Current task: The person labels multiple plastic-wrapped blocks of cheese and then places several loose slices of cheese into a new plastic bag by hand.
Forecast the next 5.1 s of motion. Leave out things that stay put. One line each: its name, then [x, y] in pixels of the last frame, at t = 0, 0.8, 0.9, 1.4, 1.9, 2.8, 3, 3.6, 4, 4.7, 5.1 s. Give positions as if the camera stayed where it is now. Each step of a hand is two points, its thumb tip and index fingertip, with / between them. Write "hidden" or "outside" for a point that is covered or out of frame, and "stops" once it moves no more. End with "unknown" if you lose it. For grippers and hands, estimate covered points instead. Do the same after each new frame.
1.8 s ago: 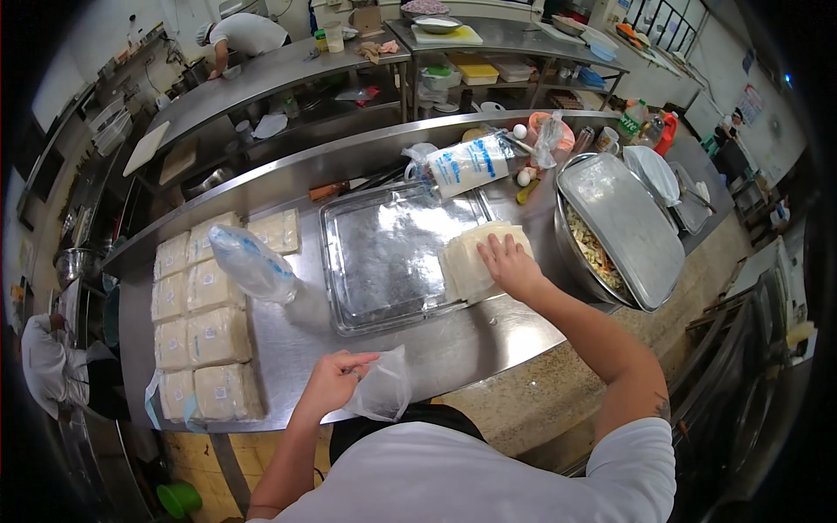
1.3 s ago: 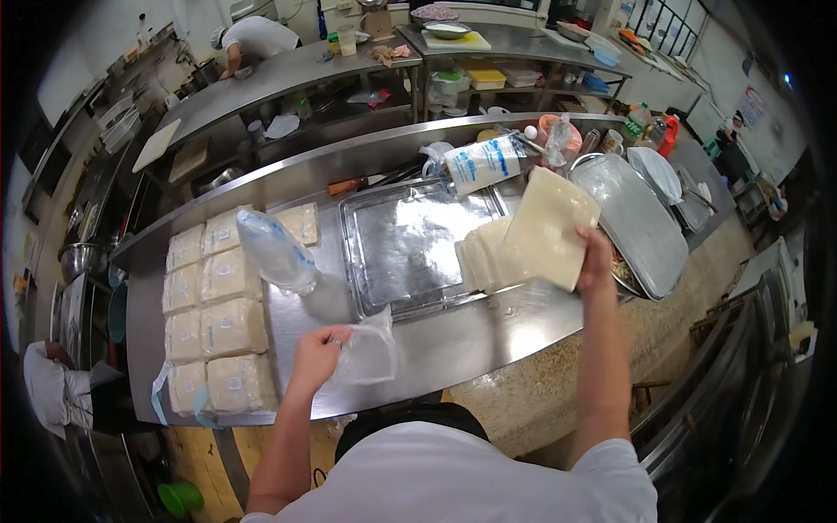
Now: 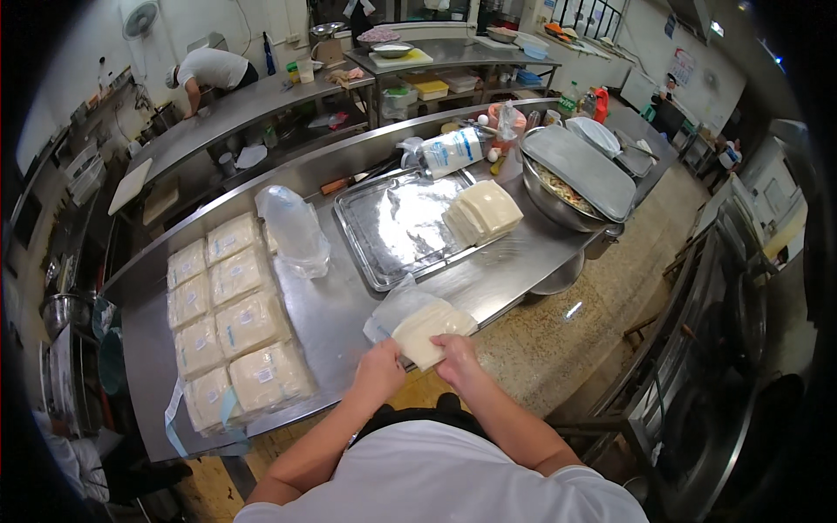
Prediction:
square pale cheese slice: [433, 333] [430, 324] [428, 329] [405, 332] [384, 341] [379, 346] [381, 355] [383, 336] [361, 342] stops
clear plastic bag: [399, 311] [415, 313] [420, 322] [390, 331] [376, 342] [381, 347] [396, 357] [406, 339] [365, 347] [363, 345] [369, 347]
left hand: [395, 358]/[393, 352] [426, 335]/[425, 326] [409, 345]/[402, 345] [421, 377]/[413, 381] [429, 342]/[424, 337] [415, 351]/[408, 345] [351, 360]/[349, 366] [351, 351]/[361, 353] [385, 387]/[370, 368] [358, 367]/[356, 352] [387, 343]/[383, 322]
right hand: [430, 336]/[432, 322] [415, 337]/[415, 320] [423, 336]/[421, 320] [406, 337]/[402, 326] [399, 342]/[389, 337] [415, 351]/[400, 352] [395, 357]/[381, 349] [409, 328]/[399, 323] [372, 375]/[360, 345] [355, 362]/[347, 332] [397, 392]/[388, 366]

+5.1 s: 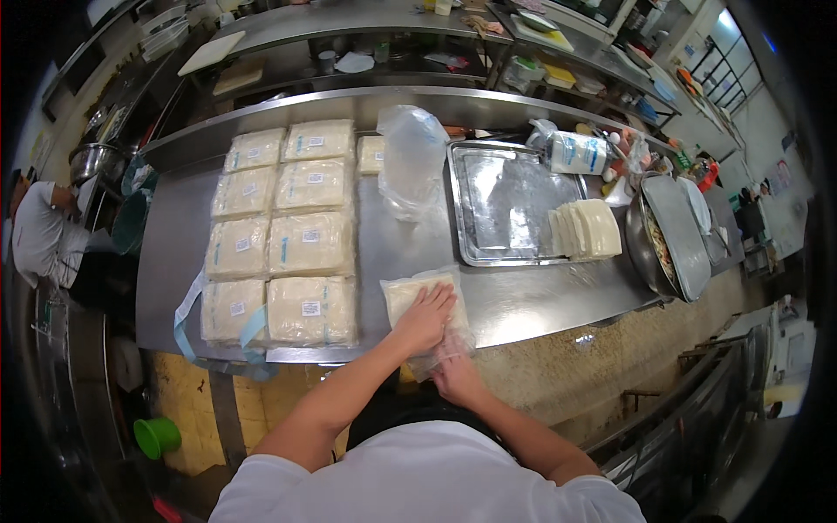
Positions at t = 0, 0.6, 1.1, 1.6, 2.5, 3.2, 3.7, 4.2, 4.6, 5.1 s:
square pale cheese slice: [424, 303] [424, 303] [424, 303] [418, 303] [269, 201] [267, 150] [246, 161] [272, 229] [261, 152] [260, 150]
clear plastic bag: [426, 312] [426, 314] [423, 313] [418, 303] [267, 200] [265, 149] [243, 159] [272, 229] [261, 151] [259, 150]
left hand: [447, 316]/[451, 292] [413, 358]/[406, 330] [396, 345]/[409, 343] [446, 342]/[436, 306] [247, 202]/[254, 196] [245, 160]/[243, 163] [226, 156]/[229, 156] [250, 208]/[276, 214] [237, 155]/[241, 156] [239, 159]/[233, 157]
right hand: [435, 368]/[438, 339] [483, 365]/[482, 354] [466, 334]/[458, 336] [442, 305]/[449, 300] [296, 193]/[299, 193] [284, 148]/[296, 136] [261, 168]/[274, 160] [282, 196]/[290, 199] [284, 139]/[284, 142] [284, 145]/[293, 134]

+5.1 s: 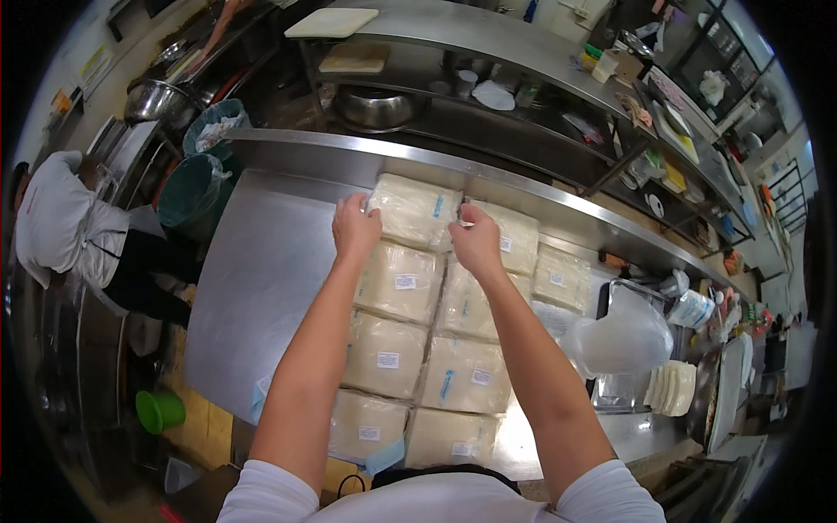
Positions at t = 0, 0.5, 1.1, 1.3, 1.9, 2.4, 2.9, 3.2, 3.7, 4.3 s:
square pale cheese slice: hidden [680, 384] [680, 384] [680, 384] [680, 384] [670, 376] [696, 385] [674, 444] [590, 485] [589, 464]
clear plastic bag: hidden [621, 340] [638, 333] [706, 350] [621, 411] [607, 449] [621, 420] [643, 401] [625, 452] [602, 459]
left hand: [376, 206]/[366, 197] [500, 289]/[501, 265] [551, 309]/[556, 317] [536, 311]/[542, 317] [626, 408]/[627, 400] [606, 443]/[612, 435] [627, 405]/[625, 400] [646, 385]/[641, 377] [614, 461]/[623, 452] [574, 474]/[577, 468]
right hand: [454, 221]/[464, 205] [651, 318]/[652, 313] [682, 301]/[672, 301] [755, 339]/[743, 338] [677, 392]/[686, 385] [666, 365]/[676, 354] [704, 385]/[703, 376] [680, 453]/[684, 429] [596, 494]/[600, 470] [587, 472]/[598, 456]

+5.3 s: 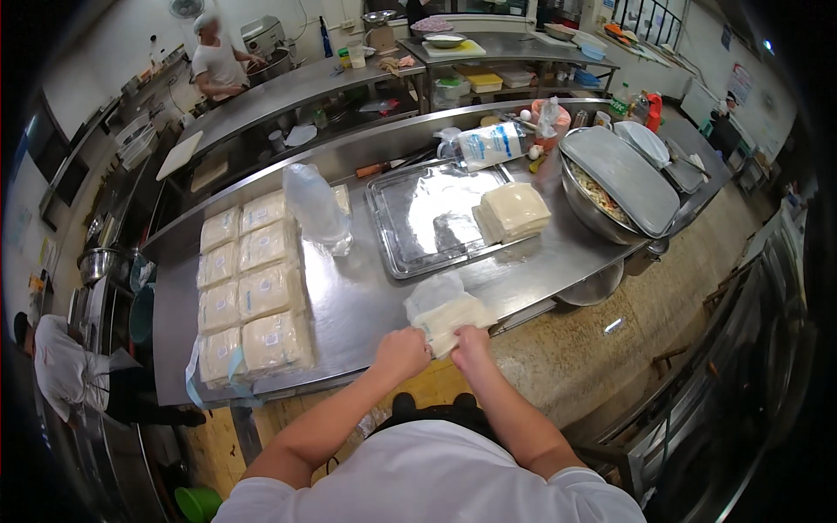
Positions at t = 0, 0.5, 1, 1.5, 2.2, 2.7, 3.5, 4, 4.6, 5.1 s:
square pale cheese slice: [452, 323] [430, 306] [422, 312] [416, 320] [423, 321] [387, 321] [394, 313] [384, 303] [393, 320] [389, 321]
clear plastic bag: [437, 301] [401, 295] [403, 309] [405, 318] [415, 321] [378, 319] [407, 317] [399, 312] [385, 322] [383, 323]
left hand: [427, 346]/[417, 343] [417, 325]/[410, 316] [439, 334]/[442, 327] [407, 367]/[405, 365] [427, 375]/[422, 376] [411, 329]/[404, 324] [371, 331]/[368, 334] [343, 336]/[347, 340] [400, 349]/[394, 346] [398, 345]/[391, 344]
right hand: [453, 323]/[462, 308] [423, 323]/[425, 305] [422, 327]/[418, 323] [413, 319]/[409, 315] [425, 334]/[426, 328] [399, 327]/[398, 323] [400, 317]/[394, 307] [388, 324]/[383, 290] [380, 333]/[372, 312] [390, 330]/[377, 312]

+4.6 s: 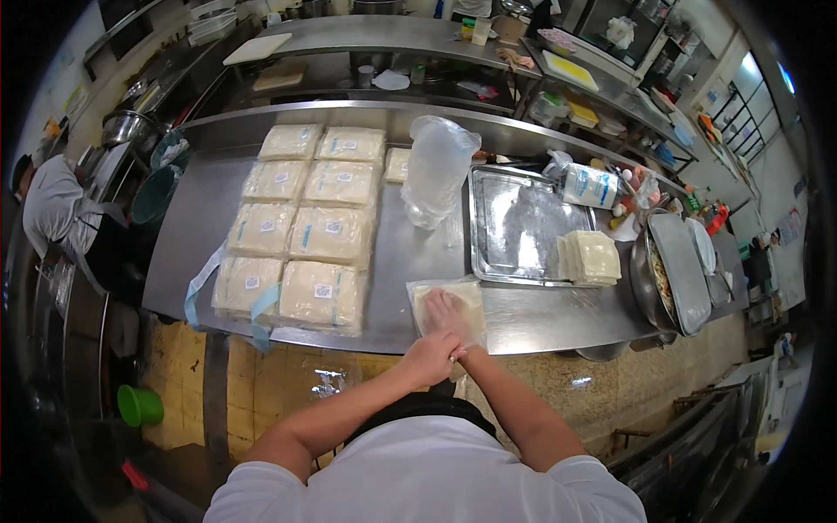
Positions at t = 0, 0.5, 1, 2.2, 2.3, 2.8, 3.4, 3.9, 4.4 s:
left hand: [461, 349]/[456, 344] [463, 345]/[457, 342] [472, 344]/[465, 342] [470, 335]/[465, 332] [455, 335]/[450, 332] [459, 325]/[454, 326] [465, 335]/[458, 336] [462, 339]/[456, 341] [464, 344]/[458, 344]
right hand: [428, 319]/[428, 294] [439, 320]/[435, 297] [440, 295]/[443, 282] [443, 333]/[443, 320] [434, 346]/[432, 327] [483, 346]/[471, 349] [539, 367]/[498, 360] [528, 348]/[513, 365] [514, 372]/[505, 382]

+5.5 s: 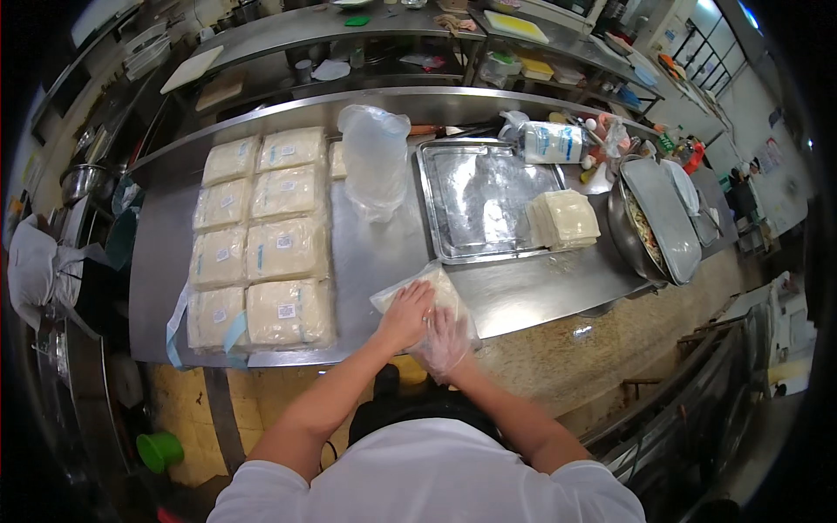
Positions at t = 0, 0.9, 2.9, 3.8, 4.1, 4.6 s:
square pale cheese slice: [422, 303] [422, 303] [267, 226] [291, 257] [243, 228] [230, 208]
clear plastic bag: [428, 314] [424, 321] [274, 228] [294, 258] [247, 229] [233, 209]
left hand: [430, 304]/[434, 285] [411, 348]/[422, 350] [251, 246]/[279, 241] [272, 261]/[282, 260] [220, 220]/[222, 227] [212, 203]/[206, 210]
right hand: [419, 345]/[430, 312] [477, 330]/[478, 327] [292, 216]/[292, 204] [306, 227]/[313, 215] [262, 206]/[269, 197] [256, 192]/[259, 182]

